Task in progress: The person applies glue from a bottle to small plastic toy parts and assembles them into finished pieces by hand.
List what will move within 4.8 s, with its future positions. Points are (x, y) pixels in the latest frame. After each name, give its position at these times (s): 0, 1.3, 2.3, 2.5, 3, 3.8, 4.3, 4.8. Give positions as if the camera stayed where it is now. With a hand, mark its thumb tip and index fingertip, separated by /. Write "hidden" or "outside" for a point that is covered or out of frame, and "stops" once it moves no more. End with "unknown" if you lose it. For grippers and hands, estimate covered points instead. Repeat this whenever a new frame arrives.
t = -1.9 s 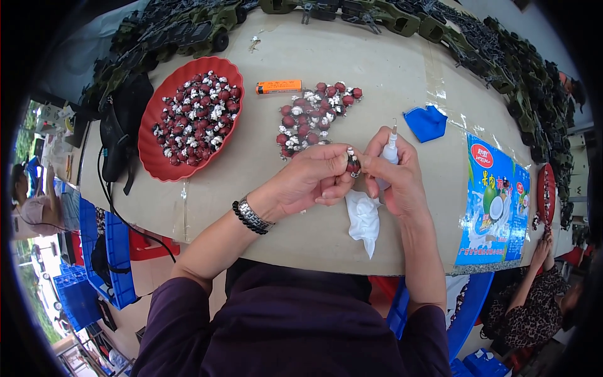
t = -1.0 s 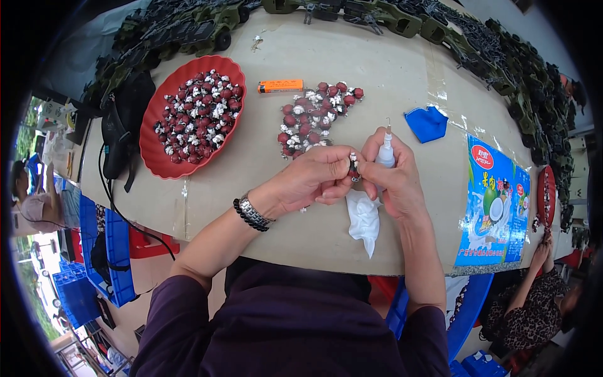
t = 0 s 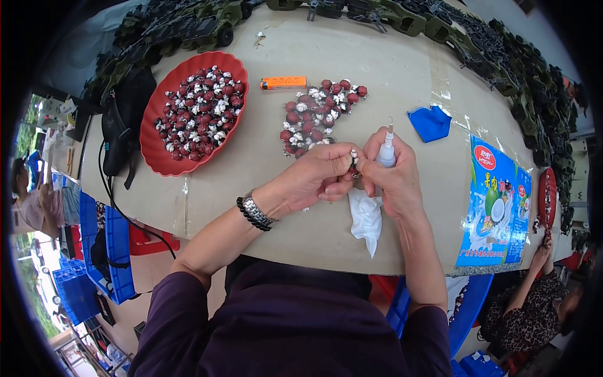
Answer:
small white glue bottle: (385, 155) (385, 155) (373, 193) (367, 196) (405, 166) (357, 193) (364, 188) (394, 163)
crumpled white tissue: (366, 219) (366, 219) (365, 222) (366, 227) (348, 179) (340, 227) stops
red and silver toy figure: (354, 165) (354, 165) (328, 118) (328, 118) (359, 152) (287, 105) hidden hidden
red and silver toy figure: hidden hidden (302, 202) (302, 202) (302, 202) (302, 202) (326, 187) (361, 151)
left hand: (352, 154)/(363, 168) (353, 154)/(363, 168) (318, 116)/(343, 110) (319, 115)/(344, 109) (358, 153)/(371, 155) (270, 75)/(294, 100) (307, 103)/(325, 103) (357, 148)/(362, 156)
right hand: (359, 161)/(374, 159) (359, 162)/(374, 160) (368, 221)/(355, 197) (364, 209)/(357, 199) (369, 165)/(380, 156) (331, 211)/(327, 188) (334, 187)/(329, 170) (367, 154)/(363, 141)

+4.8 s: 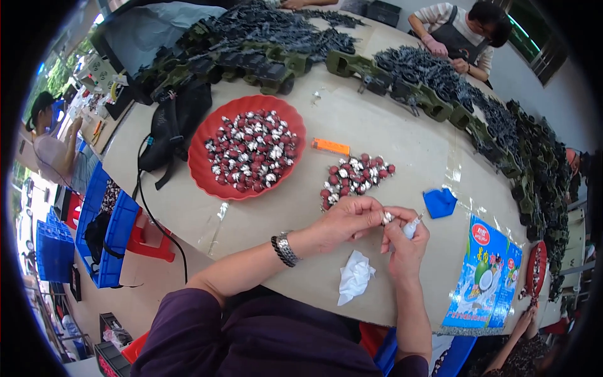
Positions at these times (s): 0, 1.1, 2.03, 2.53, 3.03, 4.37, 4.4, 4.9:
small white glue bottle: (408, 231) (408, 235) (407, 235) (413, 227) hidden (398, 216) (402, 218) (407, 231)
red and silver toy figure: hidden hidden hidden hidden hidden (377, 205) (380, 205) (384, 215)
left hand: (383, 215)/(384, 222) (381, 213)/(390, 207) (379, 209)/(389, 207) (381, 213)/(390, 205) (379, 210)/(385, 206) (361, 175)/(365, 182) (366, 181)/(368, 189) (376, 206)/(376, 214)
right hand: (388, 221)/(387, 210) (385, 226)/(393, 219) (380, 226)/(391, 221) (394, 219)/(399, 220) unknown

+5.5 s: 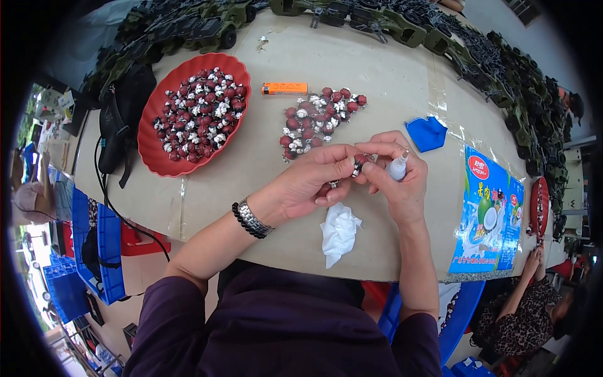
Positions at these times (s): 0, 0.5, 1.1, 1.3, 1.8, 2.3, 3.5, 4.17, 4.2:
small white glue bottle: (397, 169) (398, 167) (401, 165) (402, 163) (392, 182) (395, 181) (377, 164) hidden hidden
red and silver toy figure: (360, 163) (361, 164) (362, 165) (361, 158) (358, 155) (357, 154) hidden (332, 126) (332, 126)
left hand: (353, 159)/(363, 165) (354, 160)/(364, 167) (357, 161)/(370, 158) (354, 158)/(366, 152) (353, 157)/(364, 149) (352, 156)/(364, 146) unknown
right hand: (367, 166)/(361, 149) (370, 164)/(361, 147) (372, 162)/(368, 146) (372, 165)/(376, 139) (364, 169)/(371, 158) (364, 170)/(374, 157) (364, 171)/(374, 150) unknown

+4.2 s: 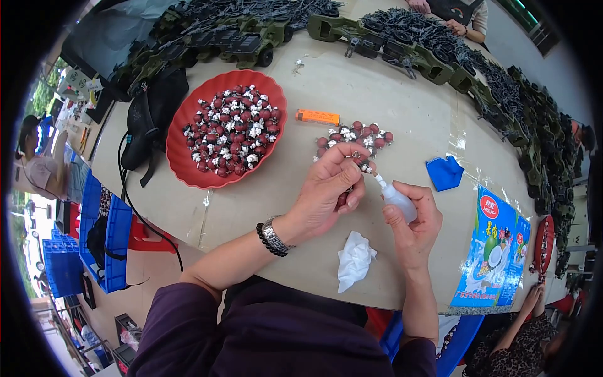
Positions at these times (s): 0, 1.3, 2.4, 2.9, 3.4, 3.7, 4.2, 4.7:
small white glue bottle: hidden (400, 203) (411, 206) stops
red and silver toy figure: (363, 163) (363, 165) (382, 205) stops
left hand: (357, 163)/(366, 154) (358, 164)/(366, 156) (376, 197)/(385, 202) (381, 202)/(383, 205) (377, 203)/(378, 204) stops

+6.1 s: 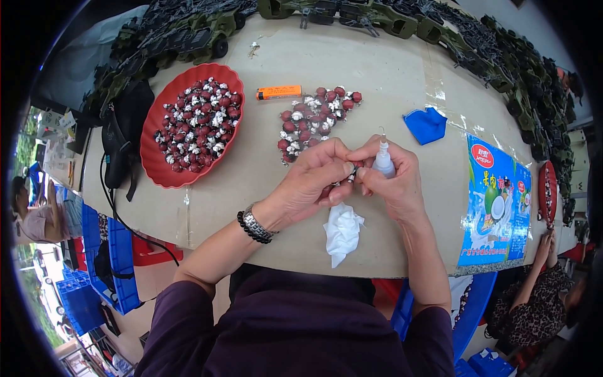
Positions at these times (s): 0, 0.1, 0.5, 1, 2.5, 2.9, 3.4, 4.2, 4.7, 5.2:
small white glue bottle: (383, 163) (383, 162) (381, 162) (381, 161) (385, 176) (386, 178) (389, 172) (387, 171) (386, 169) (385, 179)
red and silver toy figure: (354, 171) (354, 170) (353, 169) (353, 170) (352, 157) (352, 156) (350, 159) (349, 160) (348, 159) (347, 154)
left hand: (350, 164)/(349, 165) (349, 163)/(348, 164) (348, 164)/(349, 162) (350, 164)/(351, 163) (345, 157)/(353, 150) (346, 158)/(349, 152) (347, 159)/(347, 157) (346, 161)/(347, 155) (347, 161)/(347, 155) (339, 145)/(354, 147)
right hand: (361, 173)/(352, 158) (361, 172)/(352, 158) (361, 170)/(352, 158) (361, 169)/(353, 158) (363, 167)/(371, 163) (365, 165)/(370, 160) (364, 162)/(368, 164) (362, 163)/(366, 166) (364, 161)/(364, 164) (359, 166)/(364, 159)

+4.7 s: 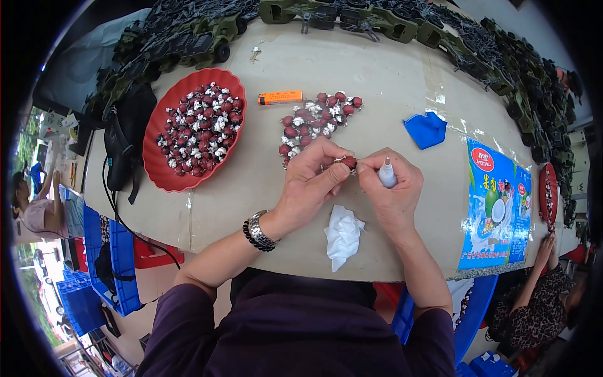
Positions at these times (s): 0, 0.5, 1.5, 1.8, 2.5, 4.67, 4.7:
small white glue bottle: (386, 174) (385, 185) (390, 167) (384, 169) stops
red and silver toy figure: (349, 164) (348, 160) (354, 156) (351, 157) (291, 127) hidden hidden
left hand: (347, 166)/(347, 160) (340, 151)/(354, 152) (342, 154)/(354, 140) (344, 155)/(353, 142) (278, 111)/(299, 114) (346, 153)/(362, 163) (346, 153)/(362, 161)
right hand: (365, 167)/(364, 169) (359, 172)/(364, 165) (363, 165)/(363, 154) (364, 163)/(355, 151) stops

